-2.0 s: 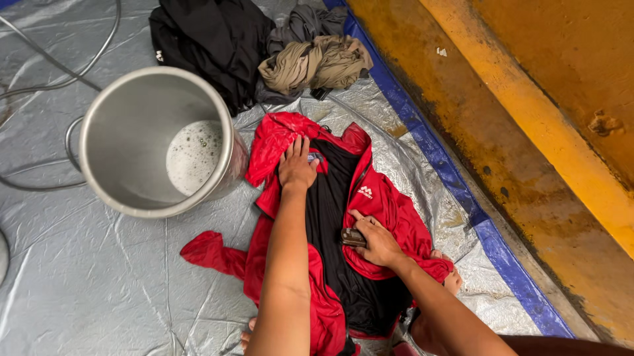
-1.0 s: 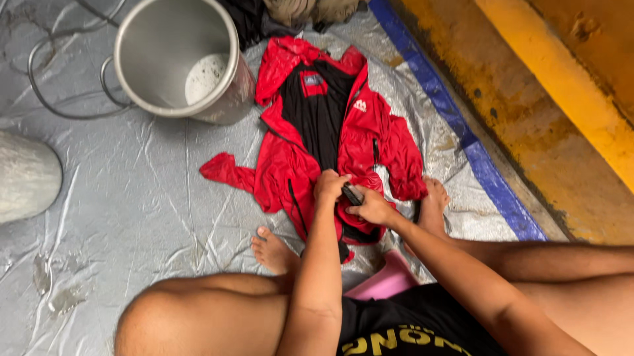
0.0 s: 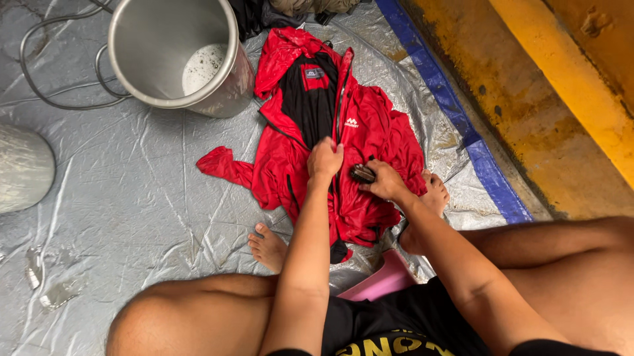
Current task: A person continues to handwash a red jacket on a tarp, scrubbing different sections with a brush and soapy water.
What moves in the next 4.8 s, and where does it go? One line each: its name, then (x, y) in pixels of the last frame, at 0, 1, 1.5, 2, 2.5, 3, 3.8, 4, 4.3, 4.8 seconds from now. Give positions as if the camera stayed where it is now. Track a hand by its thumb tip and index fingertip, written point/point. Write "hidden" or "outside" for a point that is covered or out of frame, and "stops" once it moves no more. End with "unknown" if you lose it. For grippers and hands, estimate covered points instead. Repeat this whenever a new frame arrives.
red jacket: (332, 143) (325, 142) (333, 131) (333, 137) (337, 140) (336, 145) (339, 147) (336, 145) (340, 148) (339, 151)
dark scrub brush: (364, 174) (370, 74) (403, 50) (434, 88) (391, 139) (388, 170) (383, 225) (382, 239) (377, 187) (371, 162)
left hand: (345, 147)/(337, 151) (315, 110)/(296, 105) (328, 113)/(312, 112) (336, 146)/(316, 149) (342, 165)/(327, 163) (348, 196)/(321, 160) (351, 231)/(348, 232) (354, 244)/(353, 245) (355, 201)/(356, 195) (350, 197)/(333, 183)
right hand: (356, 192)/(362, 175) (363, 93)/(374, 77) (390, 65)/(406, 53) (431, 109)/(447, 87) (380, 153)/(392, 140) (383, 188)/(394, 168) (382, 224)/(376, 218) (427, 169)/(429, 174) (373, 210)/(376, 192) (368, 183)/(373, 169)

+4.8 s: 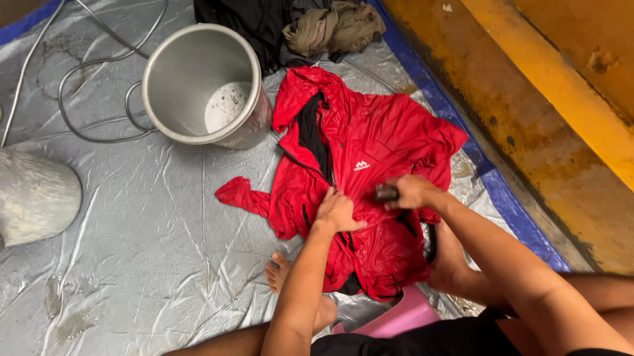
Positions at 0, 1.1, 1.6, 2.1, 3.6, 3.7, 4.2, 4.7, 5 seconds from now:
dark scrub brush: (387, 194) (325, 147) (302, 140) (312, 159) (366, 121) (370, 120) (347, 144) (336, 122) (318, 131)
grey bucket of soapy water: (207, 86) (210, 92) (241, 112) (267, 136) (210, 102) stops
left hand: (367, 229)/(349, 215) (243, 114)/(255, 121) (283, 146)/(285, 149) (306, 164)/(304, 162) (345, 144)/(340, 137) (361, 180)/(351, 159) (353, 192)/(341, 170) stops
right hand: (385, 215)/(389, 200) (309, 162)/(329, 153) (297, 156)/(304, 139) (308, 176)/(311, 147) (363, 136)/(360, 118) (366, 134)/(363, 113) (351, 155)/(337, 144) (365, 107)/(360, 88) (315, 140)/(303, 130)

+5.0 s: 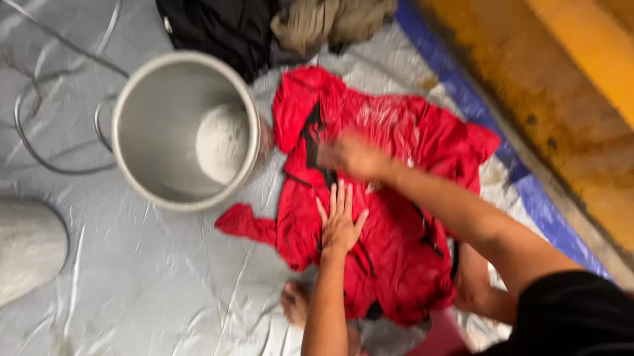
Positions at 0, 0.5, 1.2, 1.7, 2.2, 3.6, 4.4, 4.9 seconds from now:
red jacket: (367, 198) (367, 203) (367, 200) (367, 199) (369, 202) (366, 187) (362, 179) (362, 176)
dark scrub brush: (328, 154) (412, 106) (374, 206) (355, 163) (390, 159) (390, 131) (350, 184) (354, 159)
left hand: (368, 216)/(351, 191) (368, 221)/(351, 195) (367, 236)/(365, 222) (363, 243)/(356, 223) (365, 247)/(358, 227) (361, 185)/(340, 153) (358, 236)/(334, 209) (356, 235)/(325, 212)
right hand: (324, 166)/(310, 153) (404, 127)/(398, 103) (375, 214)/(369, 199) (365, 200)/(352, 192) (390, 179)/(380, 162) (398, 146)/(383, 135) (349, 196)/(341, 190) (340, 202)/(341, 194)

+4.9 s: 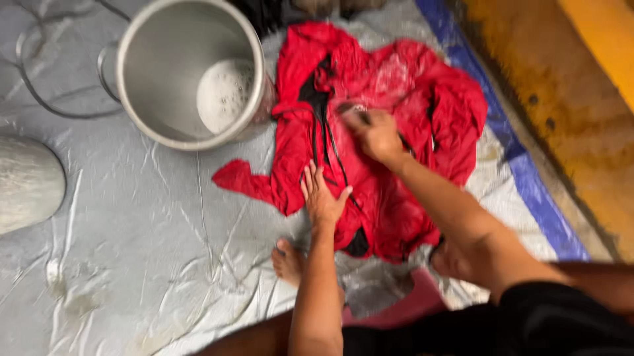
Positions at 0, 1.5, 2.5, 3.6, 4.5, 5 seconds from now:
red jacket: (362, 138) (364, 141) (360, 141) (364, 139) (360, 124) (354, 127)
dark scrub brush: (354, 116) (352, 143) (339, 153) (409, 128) (369, 180) (355, 126)
left hand: (352, 195)/(322, 171) (360, 198)/(346, 168) (355, 208)/(342, 185) (329, 188)/(334, 163) (346, 228)/(332, 170) (350, 226)/(330, 176)
right hand: (338, 159)/(339, 152) (360, 153)/(344, 151) (334, 158)/(322, 147) (414, 143)/(396, 132) (379, 173)/(360, 165) (360, 143)/(345, 128)

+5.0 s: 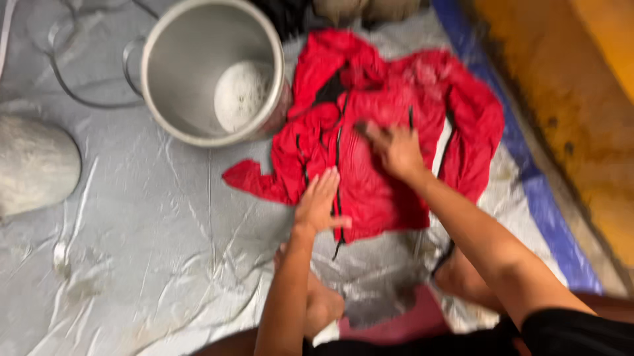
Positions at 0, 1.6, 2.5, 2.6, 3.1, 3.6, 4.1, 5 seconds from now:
dark scrub brush: (369, 133) (350, 198) (391, 149) (382, 185) (417, 149) (406, 178) (411, 249) (347, 216)
left hand: (356, 232)/(341, 181) (340, 162)/(343, 144) (357, 188)/(370, 161) (362, 191)/(374, 162) (385, 183)/(405, 162) (388, 156)/(407, 133) (390, 167)/(408, 137) (338, 178)/(347, 157)
right hand: (373, 150)/(359, 133) (356, 213)/(350, 195) (389, 174)/(385, 152) (391, 191)/(381, 174) (419, 168)/(414, 145) (413, 199)/(407, 180) (417, 247)/(406, 239) (351, 229)/(343, 209)

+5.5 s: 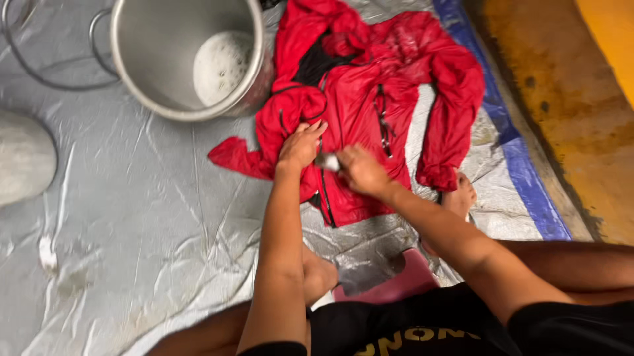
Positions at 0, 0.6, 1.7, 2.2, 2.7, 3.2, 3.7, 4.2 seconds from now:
red jacket: (352, 111) (351, 129) (341, 139) (329, 153) (322, 153) (322, 148) stops
dark scrub brush: (330, 161) (377, 122) (386, 120) (422, 87) (392, 73) (391, 114) (340, 103) (345, 67)
left hand: (322, 146)/(334, 124) (323, 197)/(322, 181) (346, 133)/(327, 96) (317, 158)/(291, 131) (339, 170)/(304, 116) (343, 161)/(324, 100) (347, 169)/(312, 117) (352, 172)/(314, 128)
right hand: (333, 187)/(329, 167) (372, 141)/(381, 117) (377, 135)/(393, 120) (408, 104)/(426, 97) (383, 96)/(402, 75) (385, 133)/(403, 122) (351, 105)/(367, 106) (335, 97)/(325, 80)

